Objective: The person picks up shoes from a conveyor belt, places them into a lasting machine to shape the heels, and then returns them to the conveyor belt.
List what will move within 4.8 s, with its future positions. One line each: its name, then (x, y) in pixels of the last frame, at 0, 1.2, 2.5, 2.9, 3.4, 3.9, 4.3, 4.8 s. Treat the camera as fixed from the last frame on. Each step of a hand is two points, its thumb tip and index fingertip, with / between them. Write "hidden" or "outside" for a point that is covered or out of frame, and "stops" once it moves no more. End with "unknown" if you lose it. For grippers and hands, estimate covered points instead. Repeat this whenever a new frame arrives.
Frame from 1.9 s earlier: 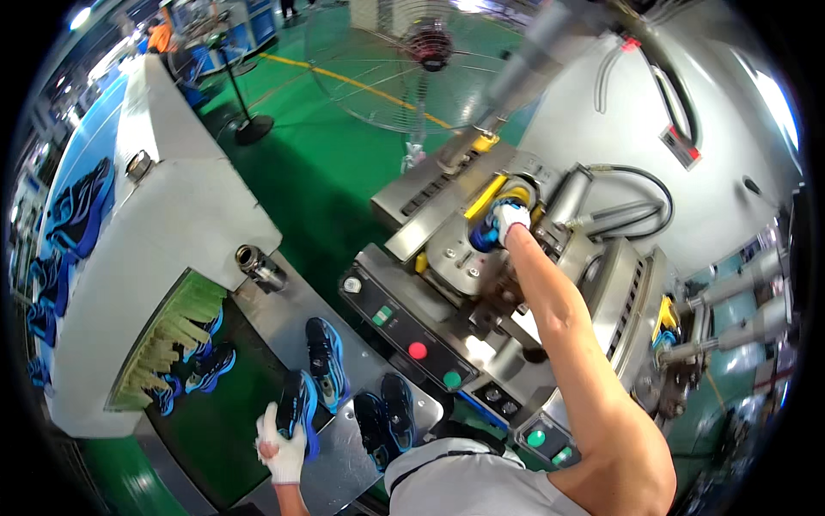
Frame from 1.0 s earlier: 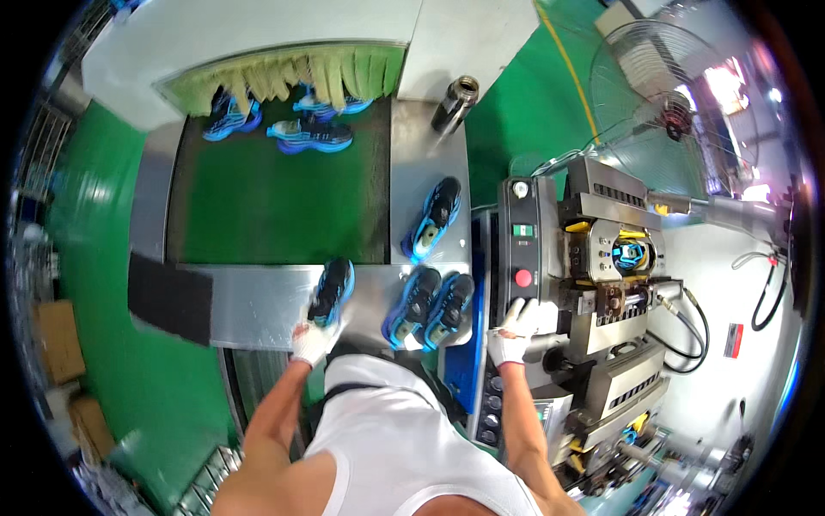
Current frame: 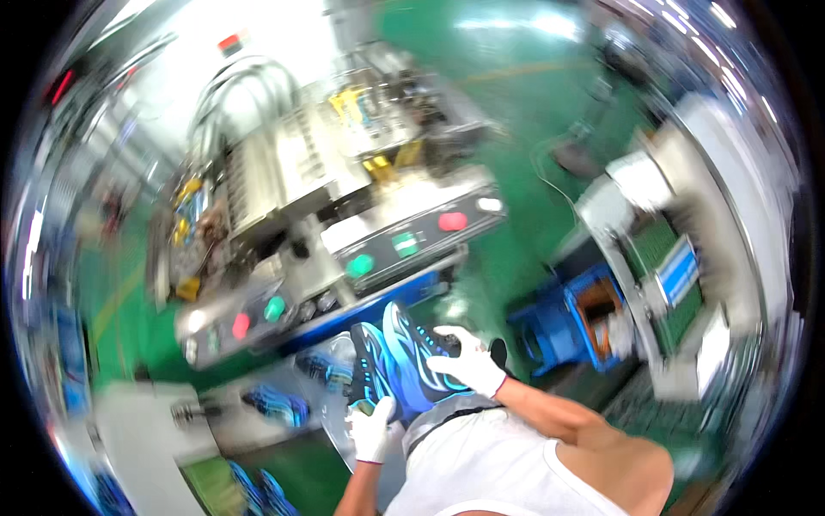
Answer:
black and blue sneaker: (373, 374) (683, 217) (683, 217) (683, 217) (683, 217) (683, 217) (683, 217) hidden
black and blue sneaker: (419, 359) (709, 267) (709, 267) (709, 267) (709, 267) (709, 267) (709, 267) hidden
black and blue sneaker: (358, 115) (358, 115) (358, 115) (358, 115) (358, 115) (373, 139) (333, 195) (335, 447)
black and blue sneaker: outside outside outside (330, 453) (459, 226) (498, 238) (390, 129) (384, 141)
left hand: (391, 400)/(377, 408) (511, 322)/(505, 314) outside (346, 456)/(336, 453) (371, 162)/(347, 149) (368, 140)/(354, 141) (337, 229)/(320, 217) (348, 446)/(326, 469)
right hand: (431, 364)/(441, 330) (588, 258)/(592, 246) (383, 382)/(377, 359) (369, 443)/(341, 432) (476, 247)/(471, 236) (510, 281)/(514, 260) (399, 131)/(407, 135) (368, 135)/(384, 132)

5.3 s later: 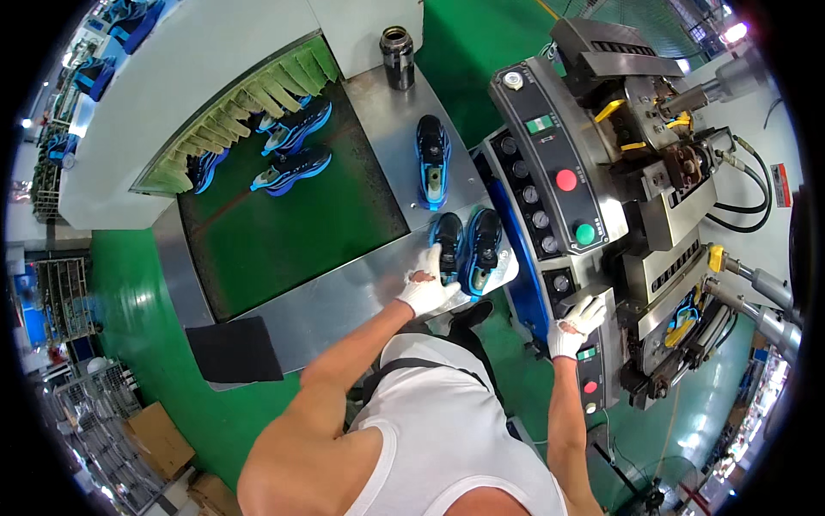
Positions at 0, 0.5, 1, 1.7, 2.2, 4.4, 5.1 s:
black and blue sneaker: hidden hidden hidden (719, 153) (719, 153) (393, 250) (357, 279)
black and blue sneaker: (446, 249) (429, 264) stops
black and blue sneaker: (291, 169) (296, 167) (365, 243) (666, 300) (678, 290) (623, 125) (649, 122)
left hand: (450, 282)/(433, 246) (292, 180)/(284, 156) (345, 249)/(337, 228) (561, 232)/(568, 201) (593, 183)/(598, 144) (388, 282)/(349, 265) (401, 297)/(377, 273)
right hand: (567, 311)/(596, 294) (469, 262)/(501, 248) (449, 269)/(472, 257) (671, 341)/(660, 287) (677, 334)/(676, 295) (623, 114)/(626, 114) (500, 248)/(525, 206)

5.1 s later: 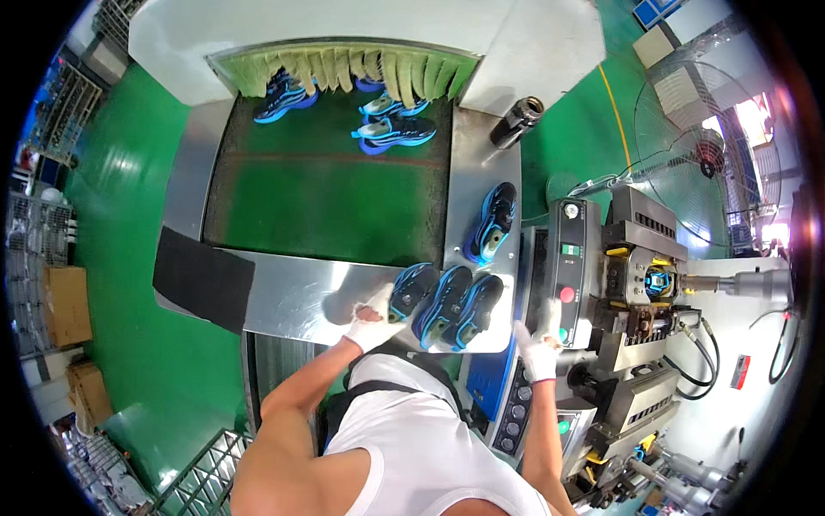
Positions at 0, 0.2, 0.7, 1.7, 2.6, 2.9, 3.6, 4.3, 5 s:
black and blue sneaker: (409, 293) (414, 289) (427, 283) outside hidden hidden outside stops
black and blue sneaker: (443, 307) (447, 304) (460, 337) outside hidden hidden outside stops
black and blue sneaker: (613, 447) (613, 447) (613, 447) (613, 447) (613, 447) (613, 447) (613, 447) (612, 433) (574, 421)
black and blue sneaker: (396, 133) (396, 133) (396, 133) (396, 133) (396, 133) (396, 133) (486, 365) (491, 510) (613, 443)
left hand: (405, 322)/(395, 289) (409, 317)/(402, 290) (402, 301)/(391, 286) outside (352, 172)/(348, 155) (394, 126)/(392, 105) (465, 356)/(480, 334) (602, 446)/(622, 424) (557, 424)/(576, 402)
right hand: (513, 327)/(548, 305) (438, 314)/(471, 296) (454, 360)/(478, 354) outside (433, 416)/(446, 417) (439, 405)/(456, 403) (472, 391)/(480, 382) outside/(489, 505) (609, 450)/(604, 451)

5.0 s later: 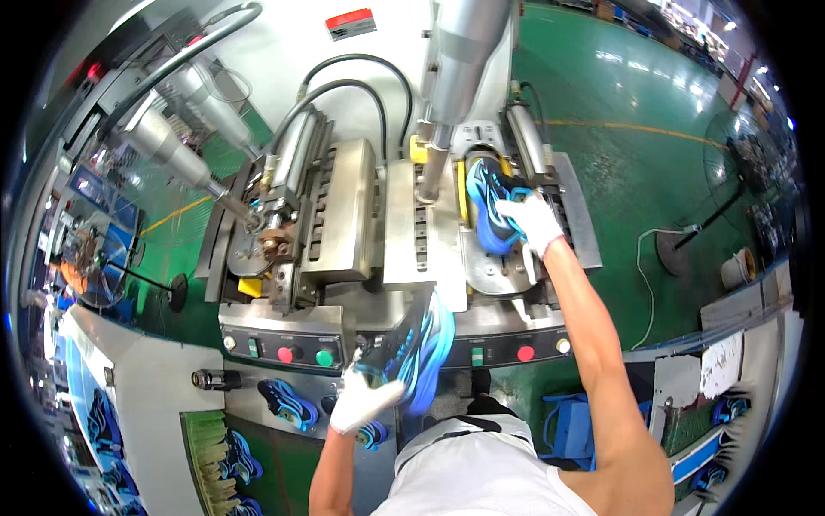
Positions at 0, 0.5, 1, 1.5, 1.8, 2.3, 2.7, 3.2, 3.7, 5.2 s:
black and blue sneaker: (410, 351) (330, 456) (340, 436) stops
black and blue sneaker: hidden hidden hidden hidden hidden (264, 217) (264, 217) (264, 217) (264, 217) (346, 478)
black and blue sneaker: (495, 204) (510, 184) (512, 181) (512, 181) (512, 181) (512, 181) (512, 181) (512, 181) (512, 181) hidden
black and blue sneaker: (241, 457) (241, 457) (241, 457) (235, 449) (289, 470) (319, 455) (347, 370) (360, 335) (369, 317) (316, 225)
left hand: (403, 386)/(388, 351) (339, 461)/(332, 468) (353, 448)/(336, 438) (253, 446)/(239, 445) (300, 467)/(286, 463) (324, 452)/(313, 432) (343, 378)/(322, 357) (303, 372)/(281, 350) (280, 259)/(280, 241) (355, 489)/(338, 496)
right hand: (504, 210)/(511, 210) (491, 196)/(505, 180) (457, 357)/(446, 320) (477, 417)/(489, 384) (455, 438)/(471, 410) (357, 438)/(345, 433) (414, 378)/(378, 342) (413, 353)/(395, 332) (408, 360)/(398, 331) (301, 226)/(310, 220)

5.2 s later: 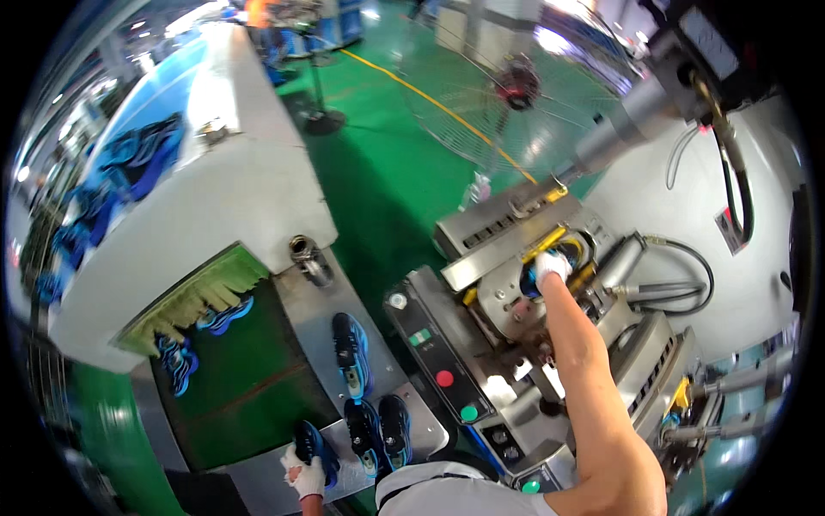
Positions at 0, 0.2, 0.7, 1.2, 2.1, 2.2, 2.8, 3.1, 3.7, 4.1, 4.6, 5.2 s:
black and blue sneaker: (316, 453) (318, 444) (318, 432) (282, 457) outside hidden hidden hidden hidden hidden hidden hidden
black and blue sneaker: (541, 273) (547, 268) (570, 257) stops
black and blue sneaker: (226, 315) (226, 315) (226, 315) (226, 315) (226, 315) (226, 315) (226, 315) (226, 315) (234, 318) (261, 370) outside outside
left hand: (311, 466)/(287, 455) (337, 456)/(302, 451) (338, 451)/(317, 445) (289, 469)/(282, 464) outside unknown
right hand: (526, 254)/(532, 255) (550, 248)/(556, 249) (461, 408)/(467, 384) (369, 441)/(396, 422) unknown

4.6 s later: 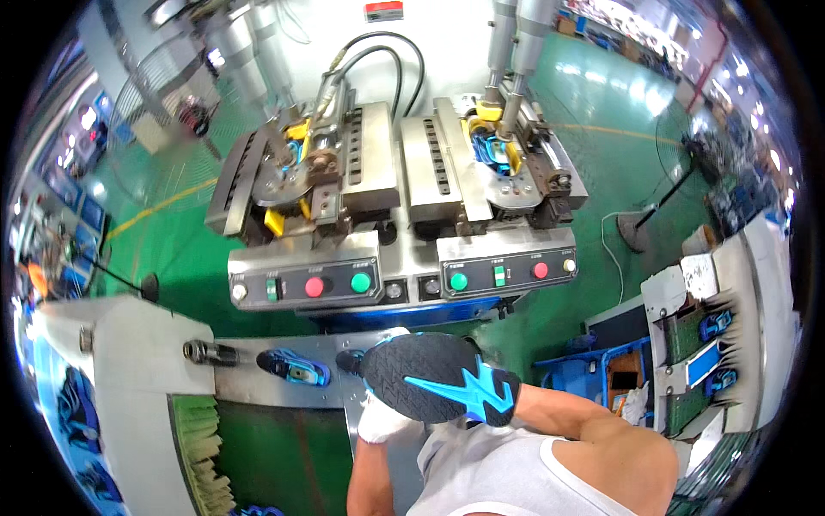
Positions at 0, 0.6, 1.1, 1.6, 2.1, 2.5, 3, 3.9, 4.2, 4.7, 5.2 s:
black and blue sneaker: (352, 362) (352, 362) (352, 362) (352, 362) (352, 362) (352, 362) (366, 362) (669, 392) (697, 407) (710, 395) hidden
black and blue sneaker: (492, 151) (493, 149) (495, 147) (389, 378) (376, 428) (369, 457) (350, 476) (648, 352) (705, 333) (701, 336) hidden
black and blue sneaker: (438, 378) (599, 266) (579, 231) (479, 160) (484, 152) (484, 152) (484, 152) hidden hidden hidden hidden
left hand: (423, 393)/(408, 358) (498, 165)/(473, 162) (486, 162)/(475, 166) (389, 418)/(366, 420) (376, 449)/(387, 455) (389, 454)/(378, 466) (365, 481)/(368, 489) (621, 380)/(608, 348) (691, 343)/(696, 317) (524, 378)/(514, 368) outside
right hand: (449, 369)/(417, 375) (607, 304)/(591, 282) (579, 286)/(578, 272) (475, 162)/(480, 163) (463, 208)/(476, 172) (417, 345)/(405, 303) (377, 378)/(382, 352) (662, 408)/(666, 410) (696, 401)/(702, 415) (593, 346)/(599, 332) (493, 373)/(496, 352)

